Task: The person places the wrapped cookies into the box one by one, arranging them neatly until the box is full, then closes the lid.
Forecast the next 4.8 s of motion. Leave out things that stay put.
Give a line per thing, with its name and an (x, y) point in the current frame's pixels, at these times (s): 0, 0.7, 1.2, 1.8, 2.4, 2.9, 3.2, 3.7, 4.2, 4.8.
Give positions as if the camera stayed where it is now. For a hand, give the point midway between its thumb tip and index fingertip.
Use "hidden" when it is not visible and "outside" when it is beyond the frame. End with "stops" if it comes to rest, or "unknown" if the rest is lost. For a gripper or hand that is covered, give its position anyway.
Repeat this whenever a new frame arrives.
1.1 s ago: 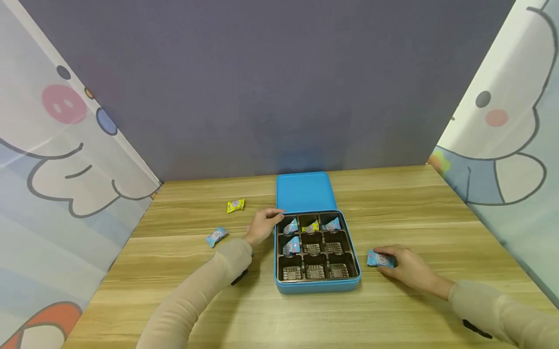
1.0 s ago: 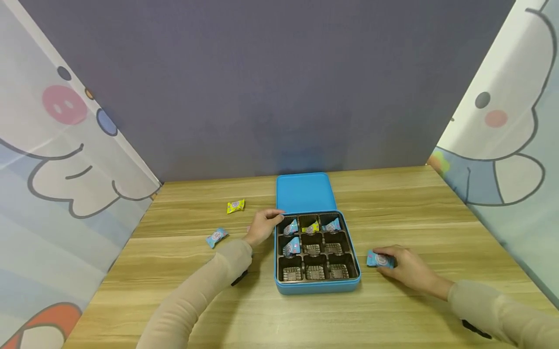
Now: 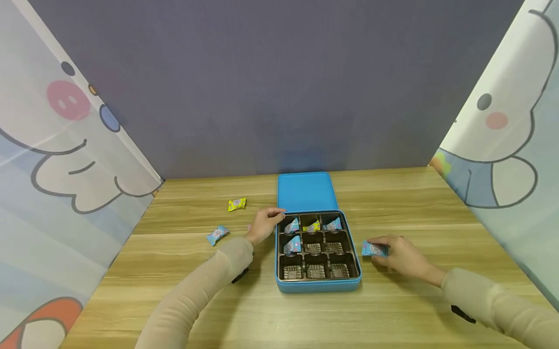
blue wrapped cookie: (376, 249) (375, 232) (371, 223) (355, 219) (330, 220) (322, 228) (317, 233) (315, 239) (314, 241) (315, 245)
right hand: (375, 253) (377, 236) (371, 226) (354, 221) (328, 224) (317, 233) (313, 237) (310, 244) stops

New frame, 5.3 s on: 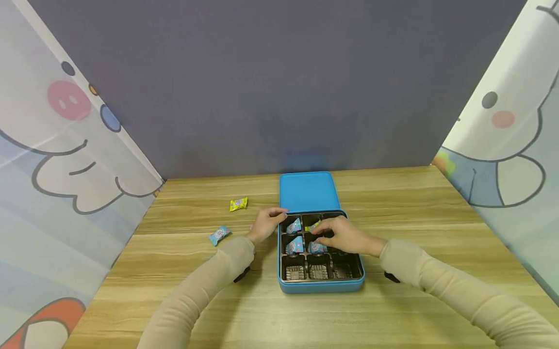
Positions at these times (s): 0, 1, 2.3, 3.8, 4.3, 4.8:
left hand: (286, 215) (286, 213) (266, 238) (236, 200) (236, 205) (236, 206)
right hand: (314, 242) (345, 225) (335, 213) stops

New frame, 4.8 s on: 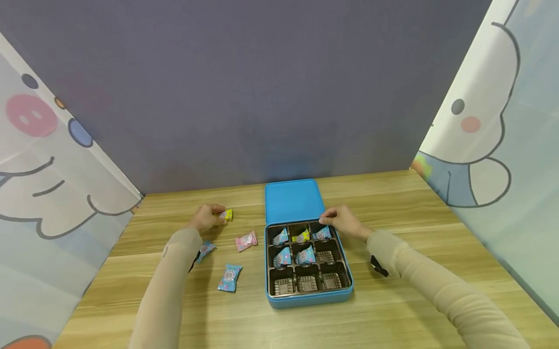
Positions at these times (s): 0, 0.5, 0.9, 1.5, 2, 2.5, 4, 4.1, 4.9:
yellow wrapped cookie: (224, 215) (225, 215) (227, 215) (228, 213) (229, 214) (239, 212) (276, 213) (279, 214) (302, 233)
left hand: (221, 218) (223, 218) (224, 217) (226, 215) (228, 217) (237, 215) (279, 217) (282, 219) (305, 237)

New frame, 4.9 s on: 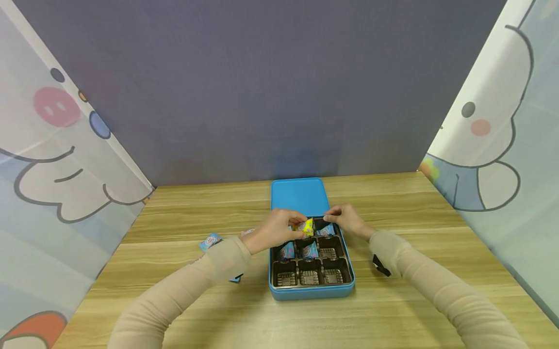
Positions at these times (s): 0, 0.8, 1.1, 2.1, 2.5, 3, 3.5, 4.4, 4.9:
yellow wrapped cookie: (305, 228) (325, 241) (330, 242) (330, 246) stops
left hand: (308, 232) (328, 248) (335, 251) (336, 250) (336, 248) (329, 239) (310, 237) (256, 229) (222, 222)

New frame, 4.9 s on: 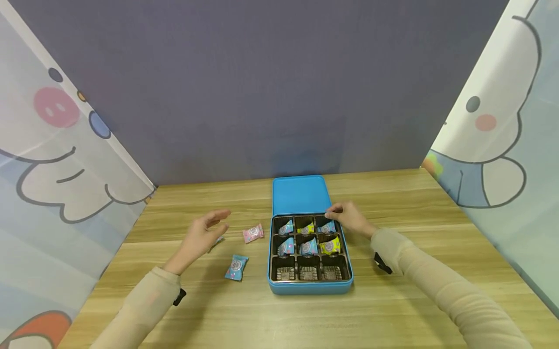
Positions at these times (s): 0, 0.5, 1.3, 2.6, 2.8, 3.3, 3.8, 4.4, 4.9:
blue wrapped cookie: (214, 243) (214, 243) (212, 239) (212, 239) (213, 238) (215, 237) (221, 233) (232, 232) (248, 232)
left hand: (224, 222) (209, 229) (208, 244) (208, 244) (209, 243) (211, 243) (216, 238) (229, 238) (243, 238)

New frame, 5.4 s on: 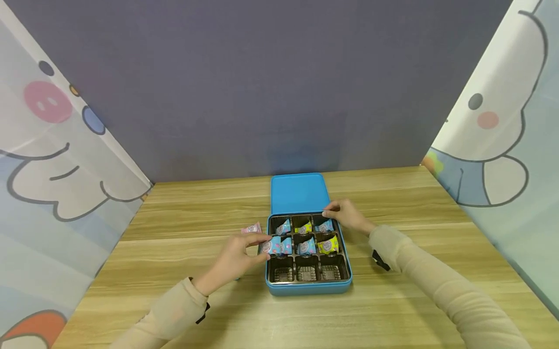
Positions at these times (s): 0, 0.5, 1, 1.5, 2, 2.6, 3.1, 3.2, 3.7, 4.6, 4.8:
blue wrapped cookie: (271, 246) (281, 258) (282, 261) (284, 262) (287, 269) stops
left hand: (268, 252) (280, 264) (282, 267) (285, 267) (287, 273) (285, 271) (286, 270) (286, 270) (283, 264) (258, 234) (256, 231)

